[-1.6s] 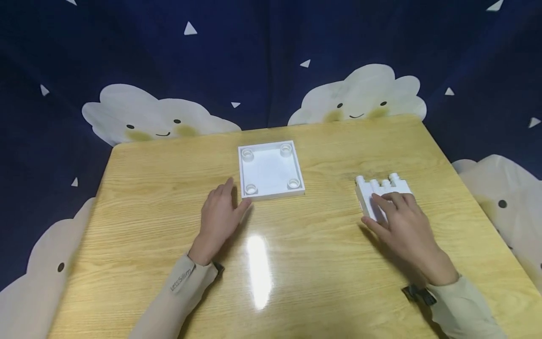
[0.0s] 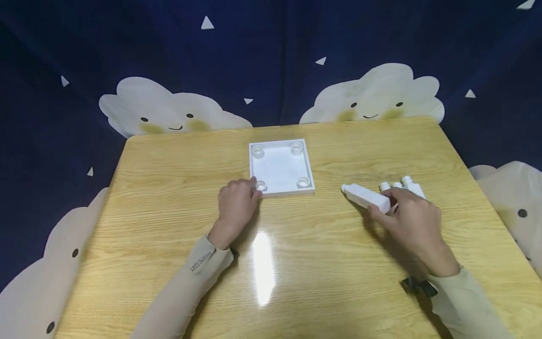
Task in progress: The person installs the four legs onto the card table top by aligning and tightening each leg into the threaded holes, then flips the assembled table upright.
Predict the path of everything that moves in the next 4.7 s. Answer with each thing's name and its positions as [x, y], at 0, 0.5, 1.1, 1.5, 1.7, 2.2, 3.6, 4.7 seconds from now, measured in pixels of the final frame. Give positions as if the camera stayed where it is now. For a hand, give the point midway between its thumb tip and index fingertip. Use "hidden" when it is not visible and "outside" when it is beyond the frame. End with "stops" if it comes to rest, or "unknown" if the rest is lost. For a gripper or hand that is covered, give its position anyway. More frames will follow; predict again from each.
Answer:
white square table leg: [367, 197] [339, 148] [274, 128] [258, 131] [257, 133] [257, 133] [256, 138] [257, 138]
right hand: [379, 202] [348, 143] [279, 122] [261, 126] stops

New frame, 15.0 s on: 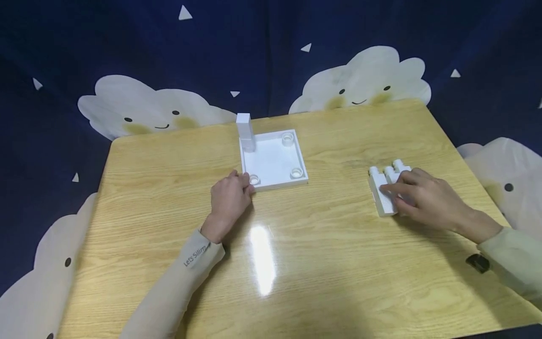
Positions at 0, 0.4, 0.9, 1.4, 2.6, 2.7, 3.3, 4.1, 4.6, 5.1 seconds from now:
white square table leg: [381, 192] [376, 190] [368, 189] [328, 135] [291, 116] [289, 117] [287, 122] stops
right hand: [390, 196] [384, 196] [375, 193] [337, 134] [301, 119] [300, 120] [297, 123] stops

